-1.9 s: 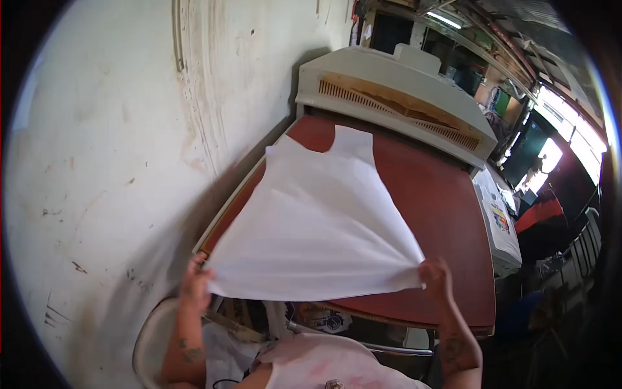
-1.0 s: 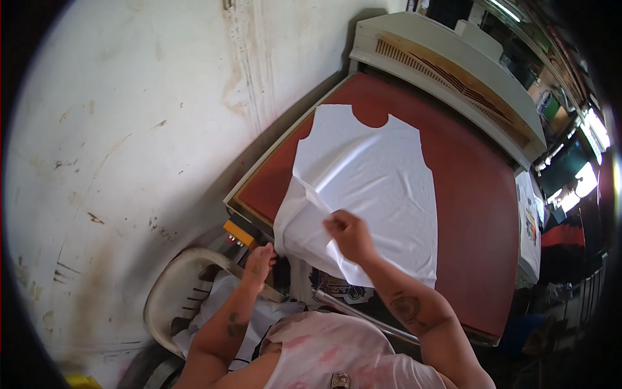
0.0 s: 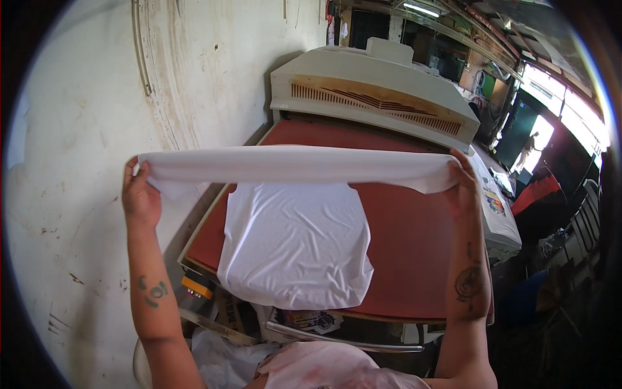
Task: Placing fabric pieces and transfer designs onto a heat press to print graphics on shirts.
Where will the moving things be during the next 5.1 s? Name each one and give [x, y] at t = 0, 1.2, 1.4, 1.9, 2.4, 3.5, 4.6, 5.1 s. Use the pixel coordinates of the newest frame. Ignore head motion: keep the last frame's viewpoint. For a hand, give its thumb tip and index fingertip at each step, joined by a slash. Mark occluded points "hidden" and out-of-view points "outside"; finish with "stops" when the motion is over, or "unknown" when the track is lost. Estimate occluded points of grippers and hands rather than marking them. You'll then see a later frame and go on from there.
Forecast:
white sleeveless shirt panel: [301, 165] [481, 236] [468, 232] [492, 196] [492, 254] [503, 269] [438, 239] [438, 239]
white sleeveless shirt panel: [296, 238] [296, 238] [296, 238] [296, 238] [296, 238] [296, 238] [308, 230] [292, 198]
left hand: [142, 161]/[145, 152] [416, 120]/[414, 114] [411, 128]/[402, 118] [410, 160]/[400, 142] [360, 285]/[358, 272] [351, 333]/[350, 313] [249, 274]/[246, 279] [304, 250]/[321, 252]
right hand: [452, 164]/[450, 151] [567, 196]/[563, 189] [542, 183]/[537, 179] [550, 218]/[547, 209] [479, 300]/[480, 290] [479, 332]/[481, 320] [249, 263]/[258, 275] [211, 153]/[209, 160]

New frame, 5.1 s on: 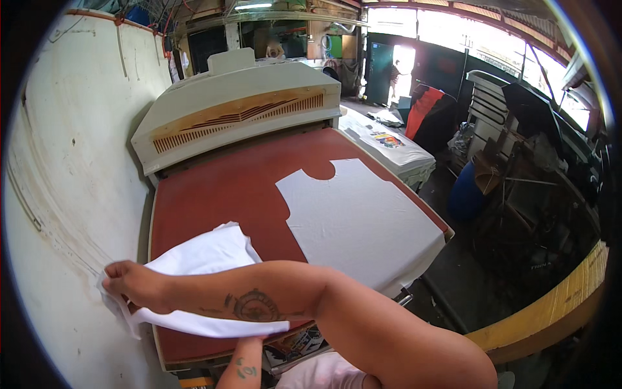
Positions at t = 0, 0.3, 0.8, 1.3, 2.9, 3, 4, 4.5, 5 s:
white sleeveless shirt panel: [199, 263] [217, 283] [196, 274] [198, 273] [228, 256] [229, 257] [240, 292] [226, 270] [226, 270]
left hand: [243, 299]/[258, 289] [206, 351]/[220, 349] [57, 312]/[51, 291] unknown
right hand: [106, 282]/[110, 290] [236, 206]/[222, 210] [368, 145]/[360, 126] [419, 115]/[401, 99] [316, 257]/[315, 251] [315, 263]/[314, 257] [342, 313]/[338, 298] [354, 352]/[348, 348] [332, 345]/[334, 345]

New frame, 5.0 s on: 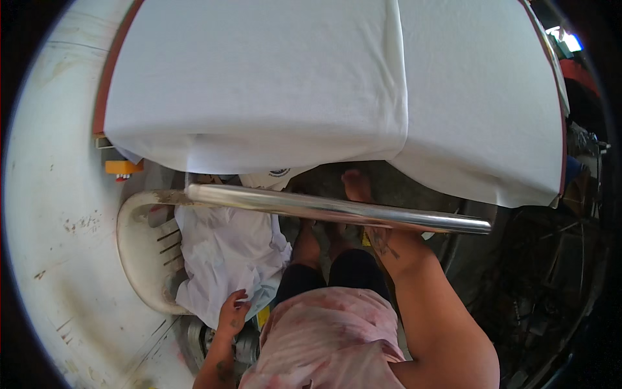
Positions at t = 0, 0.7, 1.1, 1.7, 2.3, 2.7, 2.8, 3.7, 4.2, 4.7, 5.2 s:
white transfer sheet: hidden hidden hidden [298, 264] [232, 91] [258, 82] [292, 72] [514, 66] [516, 48] [515, 47] [515, 39]
white transfer sheet: hidden hidden hidden [259, 171] [157, 75] [163, 92] [171, 91] [227, 65] stops
left hand: [252, 303]/[248, 291] [255, 315]/[249, 306] [263, 306]/[257, 294] [142, 258]/[143, 230] [174, 157]/[186, 143] [176, 168]/[183, 156] [167, 170]/[167, 162] [487, 161]/[474, 116] [499, 121]/[479, 80] [496, 120]/[478, 79] [472, 114]/[455, 69]
right hand: [345, 175]/[347, 176] [334, 151]/[339, 148] [320, 152]/[325, 151] [319, 281]/[315, 271] [329, 117]/[305, 125] [368, 113]/[371, 116] [408, 93]/[410, 97] [534, 146]/[543, 129] [531, 134]/[536, 115] unknown

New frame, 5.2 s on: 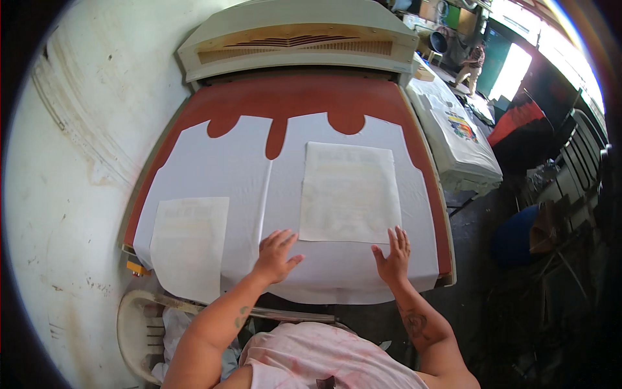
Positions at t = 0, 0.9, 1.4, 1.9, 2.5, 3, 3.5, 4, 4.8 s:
red heat press tray with metal handle: [290, 170] [290, 170] [290, 170] [290, 170] [290, 170] [283, 172] [288, 163] [283, 142] [290, 112]
white transfer sheet: [191, 246] [191, 220] [198, 188] [195, 186] [190, 188] [166, 201] stops
left hand: [297, 258]/[289, 236] [165, 242]/[162, 239] [184, 212]/[177, 200] [202, 222]/[199, 205] [198, 222]/[193, 206] [190, 254]/[191, 245] [145, 277]/[147, 279] [148, 288]/[148, 291] [153, 300]/[149, 294]
right hand: [374, 248]/[389, 230] [236, 258]/[242, 255] [227, 234]/[235, 228] [252, 294]/[261, 295] [239, 300]/[252, 298] [252, 307]/[257, 296] [254, 285]/[260, 273] [259, 240]/[265, 230] [276, 152]/[281, 146]

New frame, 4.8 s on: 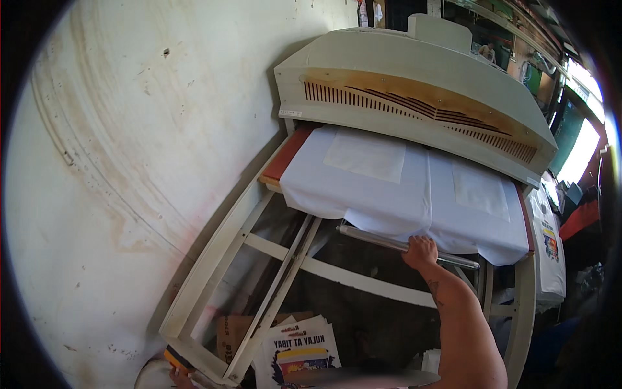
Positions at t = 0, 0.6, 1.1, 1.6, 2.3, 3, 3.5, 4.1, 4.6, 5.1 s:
red heat press tray with metal handle: [413, 185] [399, 156] [395, 146] [388, 153] [388, 153] hidden hidden hidden hidden hidden
transfer sheet with paint bucket graphic: [303, 360] [303, 360] [303, 360] [303, 360] [303, 360] [305, 355] [294, 363] [294, 359] [296, 365] [287, 373]
transfer sheet with paint bucket graphic: hidden hidden hidden hidden hidden hidden [328, 363] [321, 353] [330, 352] [309, 321]
left hand: [195, 382]/[187, 368] [173, 376]/[170, 374] [172, 379]/[174, 378] [174, 383]/[170, 382] outside outside [312, 388]/[308, 382] [323, 378]/[318, 372] outside/[321, 385] outside
right hand: [404, 251]/[409, 243] [403, 174]/[417, 174] [404, 155]/[418, 158] [367, 191]/[373, 175] outside [347, 378]/[349, 378] [334, 383]/[340, 381] [338, 369]/[342, 370] [341, 385]/[344, 384] outside

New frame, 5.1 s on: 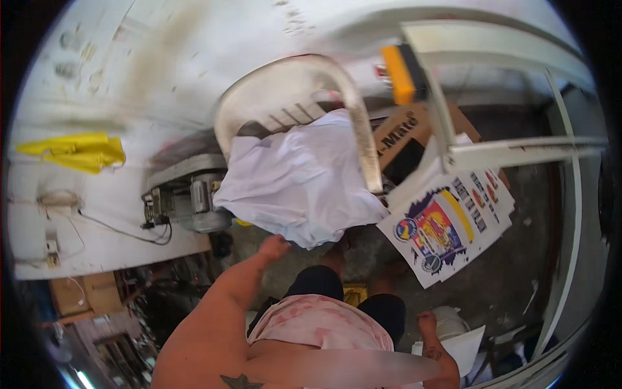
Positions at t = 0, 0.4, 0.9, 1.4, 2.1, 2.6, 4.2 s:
crumpled white fabric pieces: [296, 185] [294, 184] [266, 179] [268, 181] [300, 179] [306, 179] [313, 188]
left hand: [290, 246]/[285, 242] [233, 203]/[227, 194] [232, 201]/[233, 203] [257, 207]/[255, 204] [312, 226]/[314, 225] [282, 203]/[292, 198] [265, 253]/[263, 246]
right hand: [420, 316]/[422, 315] [346, 247]/[352, 244] [253, 199]/[264, 200] [258, 179]/[261, 173] [317, 190]/[323, 187] [314, 192]/[312, 185] [431, 299]/[431, 300]

